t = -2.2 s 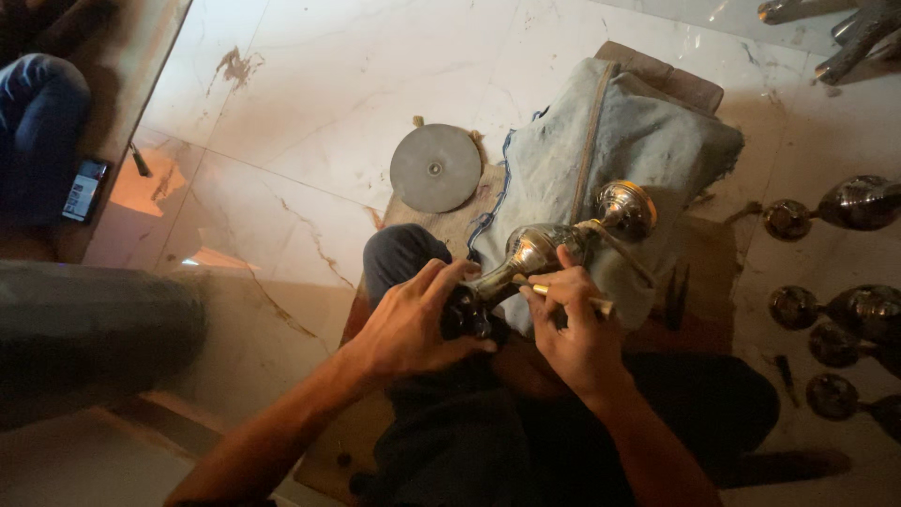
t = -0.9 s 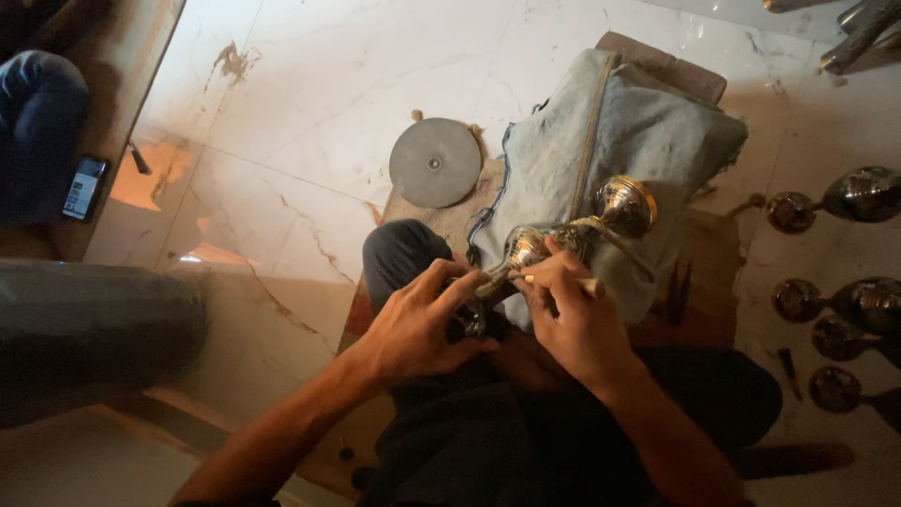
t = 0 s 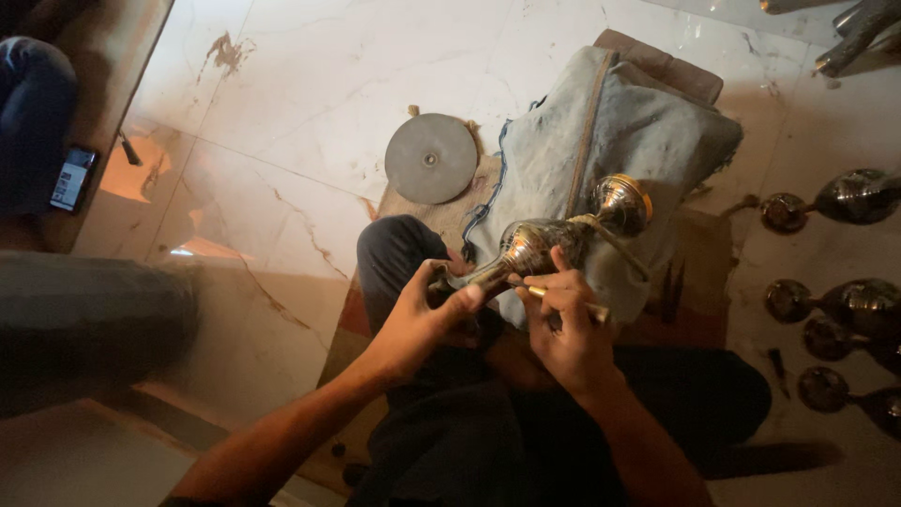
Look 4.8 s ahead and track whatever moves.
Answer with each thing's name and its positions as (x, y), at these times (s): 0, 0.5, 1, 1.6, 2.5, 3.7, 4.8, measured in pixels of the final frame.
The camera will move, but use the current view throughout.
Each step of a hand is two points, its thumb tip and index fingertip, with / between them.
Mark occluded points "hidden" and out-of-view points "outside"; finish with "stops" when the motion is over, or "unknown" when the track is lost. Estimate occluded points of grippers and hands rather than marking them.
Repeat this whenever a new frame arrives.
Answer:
engraved brass vase: (532, 246) (531, 248) (540, 253) (592, 250) (625, 184) (628, 192) (622, 194)
small metal chisel: (563, 300) (565, 310) hidden hidden hidden (631, 324) (628, 332)
loop of beige rope: (602, 231) (602, 231) (602, 231) (571, 223) (552, 262) (568, 271) (594, 282)
left hand: (474, 290)/(467, 275) (438, 259)/(493, 296) (442, 266)/(503, 322) (529, 327)/(556, 333) (566, 260)/(585, 267) (576, 283)/(570, 281) (550, 292)/(572, 271)
right hand: (521, 287)/(541, 297) (517, 292)/(543, 307) (588, 301)/(603, 313) (637, 230)/(643, 219) (599, 297)/(608, 282) (602, 304)/(609, 285) (593, 307)/(598, 293)

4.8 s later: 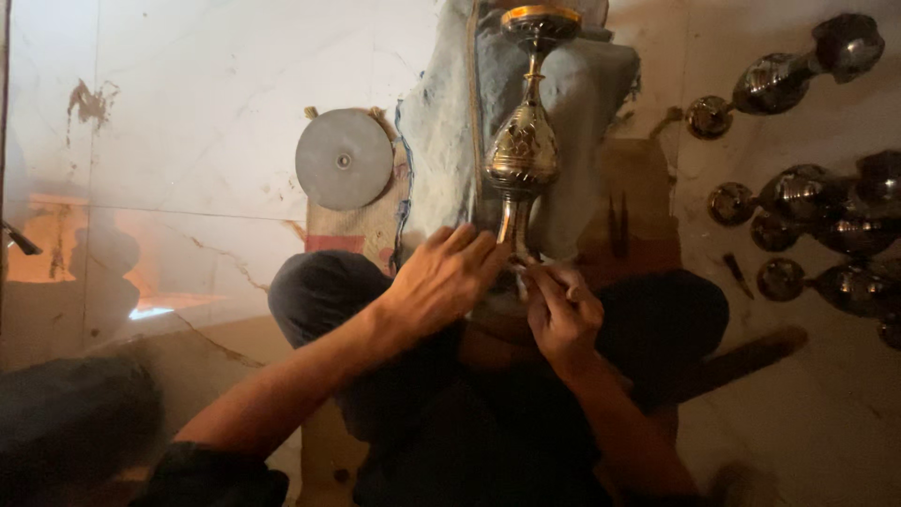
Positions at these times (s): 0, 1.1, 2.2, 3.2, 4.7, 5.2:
engraved brass vase: (522, 152) (521, 134) stops
small metal chisel: (572, 293) hidden (528, 255) (583, 176) (575, 168) (572, 161)
flat wooden mallet stick: (583, 356) (583, 356) (583, 356) (785, 364) (690, 191) (645, 194)
left hand: (482, 275)/(498, 247) (545, 318)/(557, 270) (506, 266)/(500, 237) (561, 197)/(591, 154) (550, 180)/(575, 150) (552, 186)/(577, 132)
right hand: (532, 276)/(531, 262) (532, 354)/(562, 264) (539, 269)/(540, 239) (791, 372)/(811, 362) (664, 236)/(704, 197) (655, 256)/(676, 193)

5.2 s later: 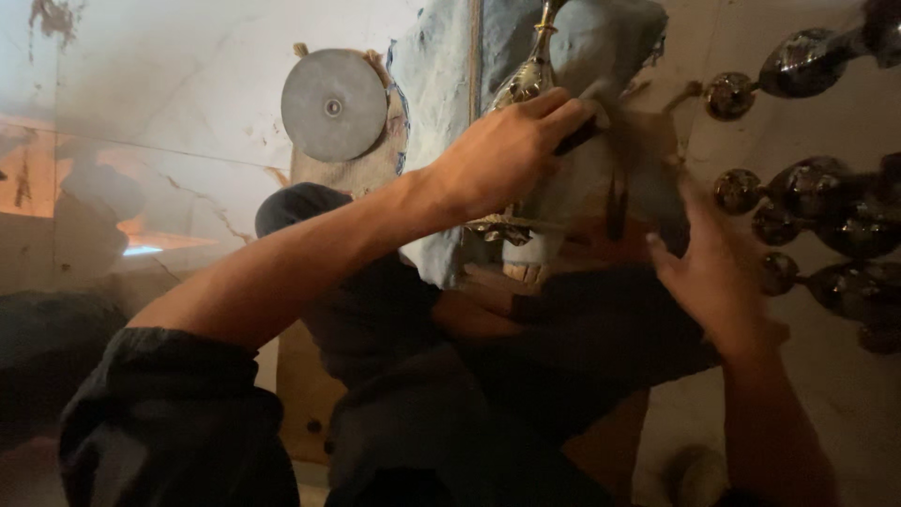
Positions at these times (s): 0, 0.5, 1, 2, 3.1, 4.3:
small metal chisel: (577, 132) (568, 133) (557, 136) (542, 122) (510, 109) (567, 130)
flat wooden mallet stick: (650, 176) (743, 159) (733, 141) (671, 131) (710, 105) (676, 183)
left hand: (552, 159)/(586, 99) (544, 150)/(579, 104) (545, 165)/(562, 108) (544, 167)/(546, 121) (521, 165)/(523, 109) (546, 163)/(574, 99)
right hand: (652, 244)/(684, 178) (685, 212)/(757, 166) (713, 221)/(760, 155) (727, 193)/(734, 96) (732, 180)/(736, 68) (722, 262)/(722, 175)

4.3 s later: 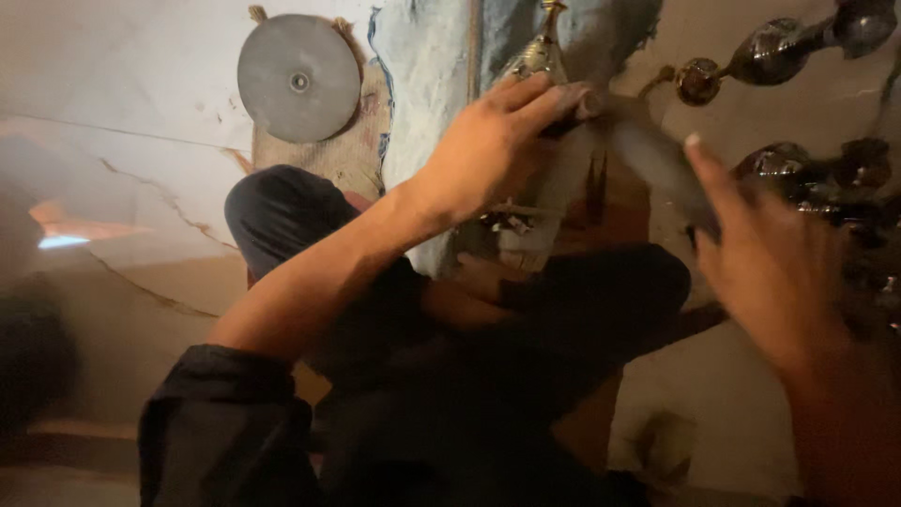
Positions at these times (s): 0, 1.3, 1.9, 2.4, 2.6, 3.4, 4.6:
small metal chisel: (572, 110) (533, 113) (547, 101) (521, 97) (511, 107) (518, 89) (505, 100)
flat wooden mallet stick: (667, 166) (648, 120) (803, 123) (644, 92) (629, 95) (753, 67) (644, 67)
left hand: (547, 144)/(582, 77) (539, 143)/(540, 96) (541, 145)/(562, 78) (530, 132)/(528, 66) (533, 136)/(525, 70) (534, 132)/(529, 64) (529, 137)/(527, 83)
right hand: (705, 243)/(709, 158) (712, 190)/(695, 90) (733, 179)/(793, 146) (744, 180)/(698, 66) (727, 161)/(690, 33) (745, 153)/(755, 41) (728, 125)/(674, 18)

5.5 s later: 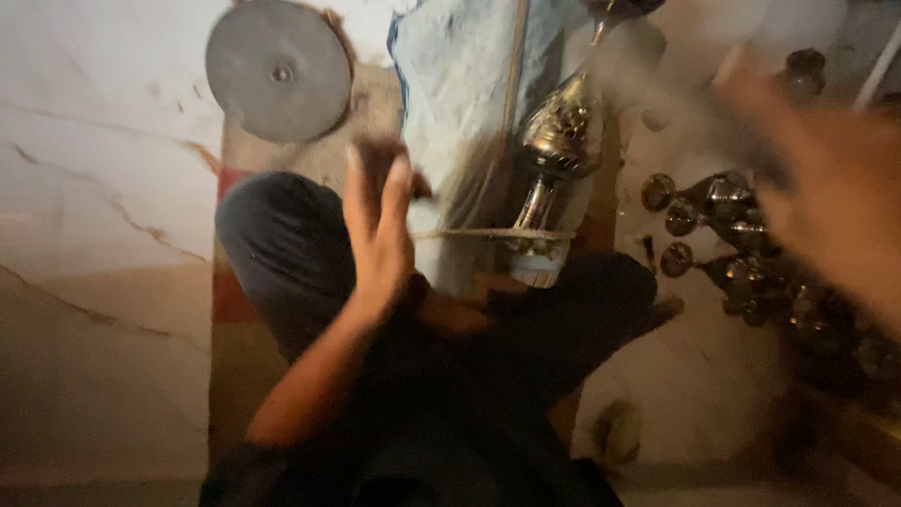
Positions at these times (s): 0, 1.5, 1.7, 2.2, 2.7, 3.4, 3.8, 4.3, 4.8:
small metal chisel: (400, 169) (513, 269) (515, 245) (519, 166) (601, 165) (593, 159) (585, 154) (597, 160) (579, 156)
flat wooden mallet stick: (697, 115) (705, 272) (723, 277) (707, 208) (615, 206) (686, 197) (728, 152) (804, 191) (684, 165)
left hand: (400, 171)/(398, 153) (499, 223)/(513, 245) (525, 229)/(525, 246) (497, 196)/(512, 161) (574, 178)/(617, 145) (577, 174)/(610, 143) (556, 179)/(598, 135) (565, 186)/(610, 141) (571, 185)/(594, 132)
right hand: (762, 193)/(733, 96) (631, 250)/(667, 235) (598, 263)/(653, 228) (619, 265)/(676, 230) (585, 262)/(638, 222) (657, 241)/(702, 190) (676, 228)/(719, 183) (698, 225)/(800, 172) (720, 222)/(756, 176)

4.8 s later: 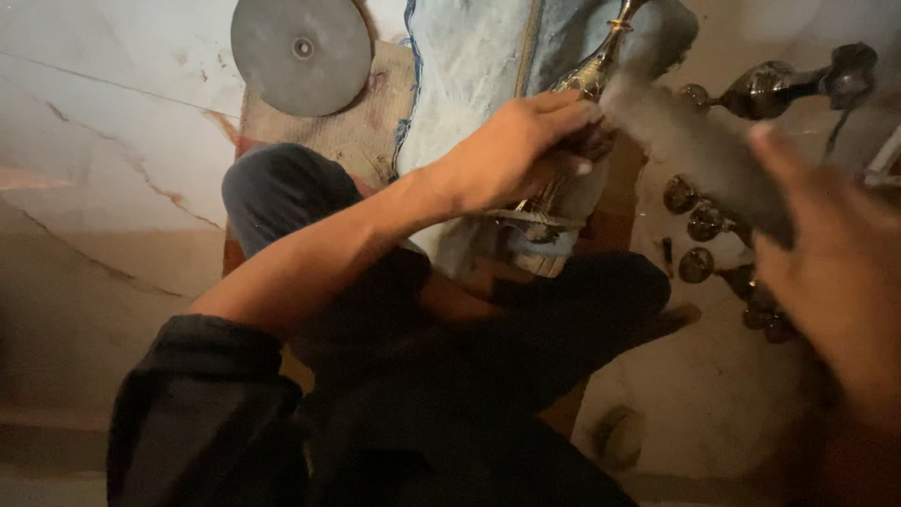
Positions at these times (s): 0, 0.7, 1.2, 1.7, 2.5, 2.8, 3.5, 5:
small metal chisel: (591, 135) (581, 123) (556, 118) (526, 122) (597, 130) (569, 118) (583, 115) (560, 108)
flat wooden mallet stick: (707, 155) (764, 135) (788, 96) (666, 136) (775, 175) (767, 153) (704, 131) hidden
left hand: (581, 167)/(609, 110) (578, 167)/(599, 116) (565, 161)/(569, 125) (555, 149)/(546, 117) (577, 166)/(615, 117) (567, 152)/(592, 101) (576, 155)/(601, 98) (573, 151)/(585, 84)
right hand: (742, 218)/(785, 169) (765, 229)/(797, 145) (751, 177)/(757, 67) (741, 221)/(745, 110) (740, 212)/(801, 173) (743, 215)/(761, 120) (750, 227)/(773, 150) (777, 169)/(775, 61)

